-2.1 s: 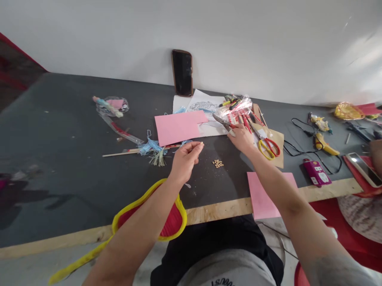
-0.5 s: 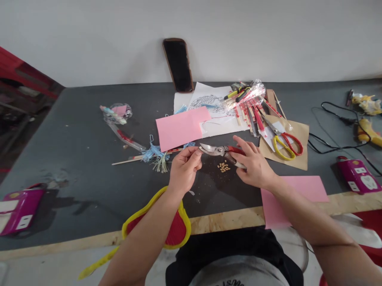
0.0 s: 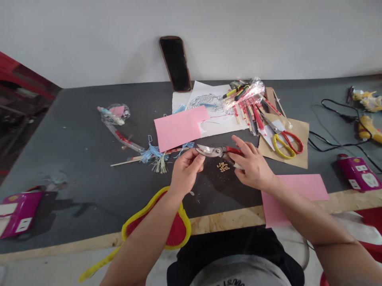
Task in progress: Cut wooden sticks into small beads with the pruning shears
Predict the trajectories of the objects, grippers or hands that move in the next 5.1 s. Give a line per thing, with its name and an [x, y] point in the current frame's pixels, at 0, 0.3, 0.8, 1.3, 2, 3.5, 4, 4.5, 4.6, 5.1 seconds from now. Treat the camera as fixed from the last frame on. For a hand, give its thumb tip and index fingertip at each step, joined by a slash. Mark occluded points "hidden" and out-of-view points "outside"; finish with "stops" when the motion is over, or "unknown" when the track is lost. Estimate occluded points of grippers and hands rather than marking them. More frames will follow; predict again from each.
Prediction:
right hand: [239, 167]/[228, 157] [237, 166]/[228, 151] [235, 162]/[230, 151] [236, 162]/[228, 142] [236, 163]/[232, 153] [236, 162]/[227, 155] [233, 164]/[228, 146] [235, 161]/[229, 146] [234, 160]/[229, 148] [237, 161]/[230, 155]

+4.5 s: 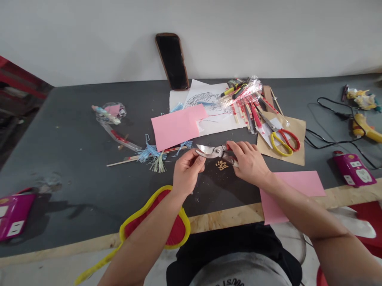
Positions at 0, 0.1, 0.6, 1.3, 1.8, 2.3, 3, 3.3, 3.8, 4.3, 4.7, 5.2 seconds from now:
right hand: [233, 159]/[227, 145] [232, 158]/[228, 147] [236, 160]/[229, 154] [229, 161]/[230, 157] [234, 158]/[228, 154] [232, 158]/[229, 152] [234, 157]/[226, 140] [234, 158]/[225, 139] [233, 158]/[227, 154] [233, 159]/[226, 147] [237, 162]/[225, 147] [233, 160]/[228, 154]

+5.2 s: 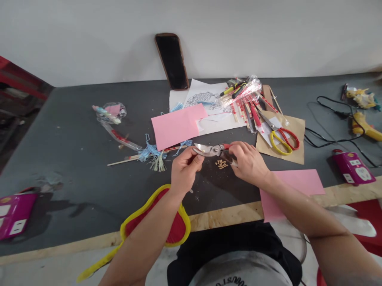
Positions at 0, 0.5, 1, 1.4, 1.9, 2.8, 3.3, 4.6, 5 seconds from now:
right hand: [232, 158]/[228, 153] [233, 157]/[229, 152] [232, 159]/[227, 153] [233, 158]/[227, 153] [232, 160]/[223, 141] [232, 157]/[225, 152] [231, 158]/[223, 151] [234, 159]/[222, 140] [231, 157]/[226, 155]

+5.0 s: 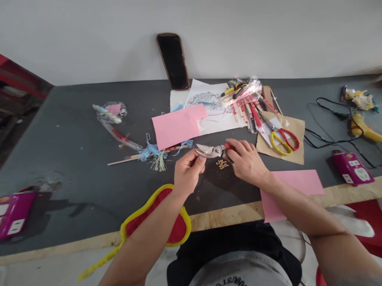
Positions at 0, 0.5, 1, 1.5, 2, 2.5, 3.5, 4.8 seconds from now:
red-handled pruning shears: [220, 152] [220, 151] [219, 152] [219, 151] [218, 151] [219, 154] [219, 152] [249, 165]
short wooden stick: [202, 155] [203, 157] [203, 157] [202, 155] [199, 154] [202, 157] [202, 155] [228, 145]
left hand: [204, 155]/[207, 159] [207, 158]/[206, 161] [206, 157]/[207, 162] [206, 156]/[206, 160] [204, 155]/[206, 160] [206, 157]/[209, 162] [207, 154]/[210, 160] [275, 187]/[271, 162]
right hand: [231, 157]/[226, 155] [231, 157]/[226, 152] [230, 159]/[223, 141] [234, 158]/[223, 142] [234, 159]/[223, 138] [235, 162]/[222, 138] [234, 159]/[223, 144] [249, 179]/[251, 177]

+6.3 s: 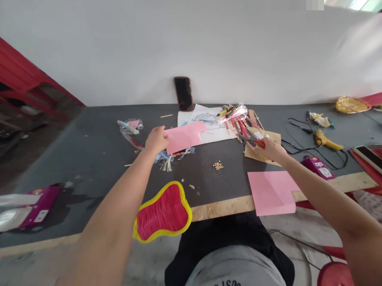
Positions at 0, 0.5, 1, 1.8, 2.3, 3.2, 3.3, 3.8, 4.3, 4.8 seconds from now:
short wooden stick: [167, 116] [167, 116] [166, 117] [207, 148] [208, 155] [207, 155] [208, 156] [216, 160] [218, 164] [219, 163]
left hand: [168, 136]/[166, 127] [170, 115]/[169, 111] [167, 114]/[166, 114] [209, 147]/[211, 149] [212, 149]/[209, 152] [211, 149]/[208, 154] [212, 149]/[209, 153] [219, 157]/[217, 159] [221, 159]/[218, 163] [220, 159]/[219, 162]
right hand: [254, 148]/[261, 145] [246, 154]/[240, 153] [246, 153]/[245, 156] [228, 163]/[218, 161] [233, 153]/[228, 154] [227, 162]/[223, 162] [226, 162]/[223, 164] [220, 154]/[218, 159] [221, 157]/[217, 160] [222, 157]/[219, 160]

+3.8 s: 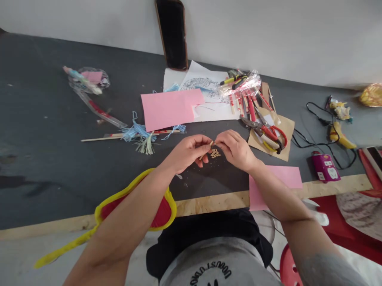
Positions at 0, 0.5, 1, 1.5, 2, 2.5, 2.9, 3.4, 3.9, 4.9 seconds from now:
right hand: [218, 141]/[215, 147] [220, 146]/[214, 149] [221, 146]/[216, 150] [220, 146]/[216, 149] [222, 149]/[213, 149] [221, 148]/[213, 148] stops

